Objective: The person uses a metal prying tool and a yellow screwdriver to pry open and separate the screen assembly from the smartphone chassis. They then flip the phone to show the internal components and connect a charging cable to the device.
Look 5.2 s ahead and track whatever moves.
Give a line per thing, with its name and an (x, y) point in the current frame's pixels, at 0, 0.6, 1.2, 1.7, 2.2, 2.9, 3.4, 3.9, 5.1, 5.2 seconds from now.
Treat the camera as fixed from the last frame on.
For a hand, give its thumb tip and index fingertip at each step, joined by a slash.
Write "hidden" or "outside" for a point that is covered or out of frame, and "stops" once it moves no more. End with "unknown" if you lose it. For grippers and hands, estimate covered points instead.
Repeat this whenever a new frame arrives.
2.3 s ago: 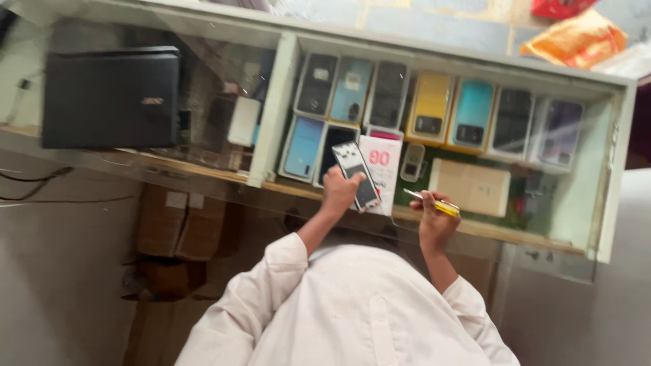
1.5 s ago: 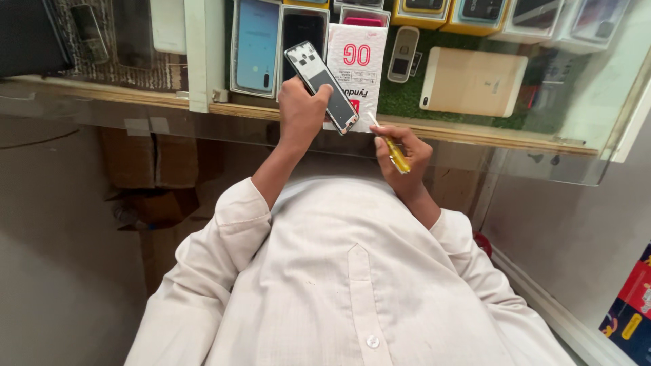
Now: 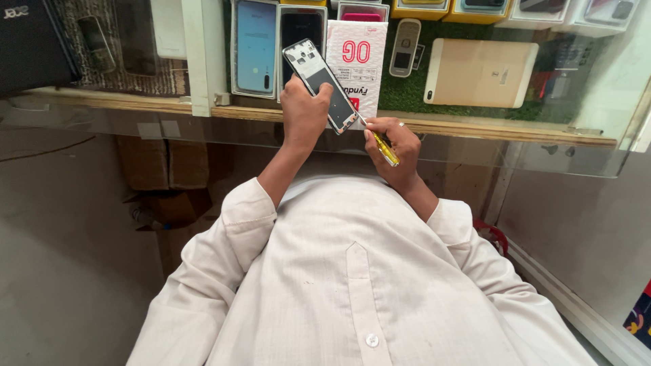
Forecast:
yellow screwdriver: (382, 145) (381, 143) (379, 143) (377, 142) (374, 140) (374, 138) (370, 133) (372, 133) (364, 126) (358, 118)
right hand: (369, 132)/(371, 128) (366, 129)/(369, 125) (364, 129)/(368, 124) (364, 129)/(367, 124) (362, 128)/(364, 123) (360, 124)/(363, 118) (358, 121)/(361, 115) (356, 117)/(360, 113) (348, 106)/(352, 103) (346, 104)/(350, 100)

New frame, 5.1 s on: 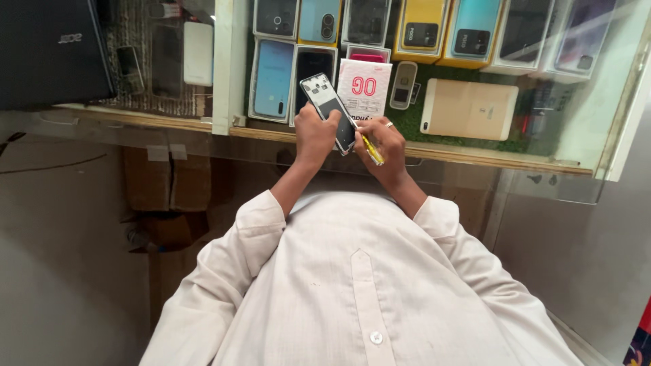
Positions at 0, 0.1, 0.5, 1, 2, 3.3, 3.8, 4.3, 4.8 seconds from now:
disassembled smartphone chassis: (330, 114) (328, 114) (329, 113) (335, 120) (361, 180) (354, 172) (353, 164) (356, 167) (356, 172)
yellow screwdriver: (369, 147) (364, 140) (357, 127) (440, 137) (454, 200) hidden hidden hidden (420, 181)
left hand: (335, 109)/(328, 109) (335, 108)/(328, 109) (336, 109)/(329, 108) (336, 114)/(339, 110) (354, 176)/(355, 150) (350, 166)/(351, 145) (349, 161)/(349, 141) (350, 162)/(352, 140) (357, 171)/(352, 142)
right hand: (355, 129)/(359, 126) (353, 127)/(357, 124) (346, 116)/(350, 111) (432, 113)/(419, 121) (428, 194)/(422, 223) unknown

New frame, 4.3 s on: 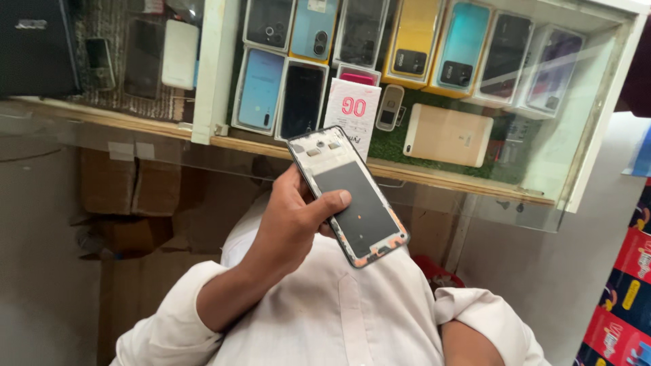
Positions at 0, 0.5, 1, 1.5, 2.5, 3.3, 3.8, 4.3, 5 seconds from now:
disassembled smartphone chassis: (348, 196) (347, 202) (362, 238) (361, 256) (348, 277) (348, 261) (356, 268) (359, 264) (348, 272)
yellow screwdriver: hidden (410, 213) (389, 149) (425, 164) (432, 184) (441, 273) (399, 290) (440, 203) (392, 184)
left hand: (344, 193)/(344, 168) (351, 204)/(345, 171) (356, 236)/(361, 200) (350, 250)/(368, 213) (337, 258)/(371, 238) (350, 258)/(368, 235) (357, 267)/(364, 247) (358, 264)/(372, 247) (341, 245)/(370, 239)
right hand: outside (395, 224)/(394, 203) (374, 157)/(372, 155) (403, 165)/(404, 170) (409, 191)/(407, 191) (402, 236)/(392, 216) (365, 256)/(354, 234) (399, 185)/(399, 173) (374, 199)/(366, 199)

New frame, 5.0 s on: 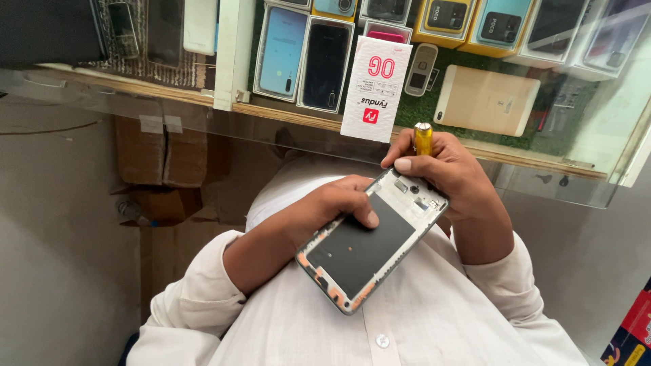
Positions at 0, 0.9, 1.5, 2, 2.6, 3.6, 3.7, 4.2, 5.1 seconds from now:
disassembled smartphone chassis: (372, 239) (370, 171) (397, 190) (392, 166) (400, 145) (393, 147) (395, 150) (396, 157) (385, 172)
yellow screwdriver: (423, 145) (482, 130) (464, 112) (454, 102) stops
left hand: (365, 212)/(396, 206) (359, 156)/(375, 152) (402, 206)/(419, 194) (401, 184)/(417, 187) (384, 149)/(390, 137) (378, 165)/(377, 151) (380, 169)/(378, 153) (377, 176)/(377, 157) (373, 184)/(371, 176)
right hand: (402, 164)/(393, 164) (456, 124)/(458, 137) (432, 123)/(437, 119) (447, 94)/(453, 88) (425, 153)/(405, 136) (416, 150)/(406, 134) (425, 148)/(414, 128) (420, 150)/(408, 133) (414, 147)/(397, 139)

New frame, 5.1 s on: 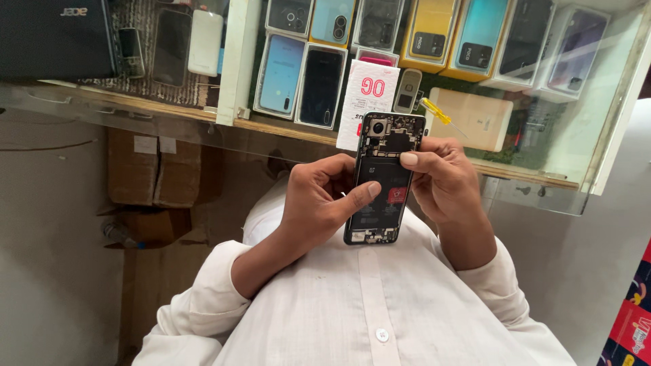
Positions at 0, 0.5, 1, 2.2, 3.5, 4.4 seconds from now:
disassembled smartphone chassis: (384, 178) (380, 193) (376, 192) (375, 190) (373, 174) (365, 165)
left hand: (375, 187)/(373, 181) (367, 190)/(373, 181) (353, 176)/(357, 194) (346, 166)/(358, 188) (356, 159)/(370, 157) (350, 155)/(360, 149)
right hand: (410, 156)/(394, 149) (409, 163)/(389, 158) (399, 167)/(385, 160) (396, 161)/(379, 154) (420, 146)/(400, 138) (402, 140)/(394, 139)

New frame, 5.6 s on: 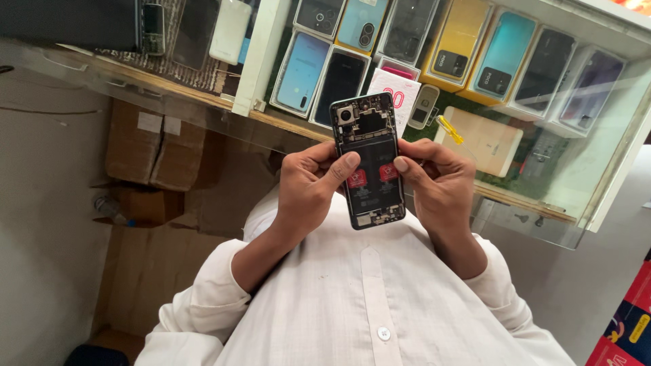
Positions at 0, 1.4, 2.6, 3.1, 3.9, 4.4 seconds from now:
disassembled smartphone chassis: (368, 161) (373, 179) (135, 121) (75, 168) outside outside
left hand: (352, 155)/(363, 149) (333, 168)/(354, 177) (112, 117)/(136, 109) (72, 171)/(95, 165) outside outside
right hand: (399, 160)/(399, 142) (401, 184)/(401, 139) (142, 126)/(146, 105) (64, 179)/(60, 161) outside outside

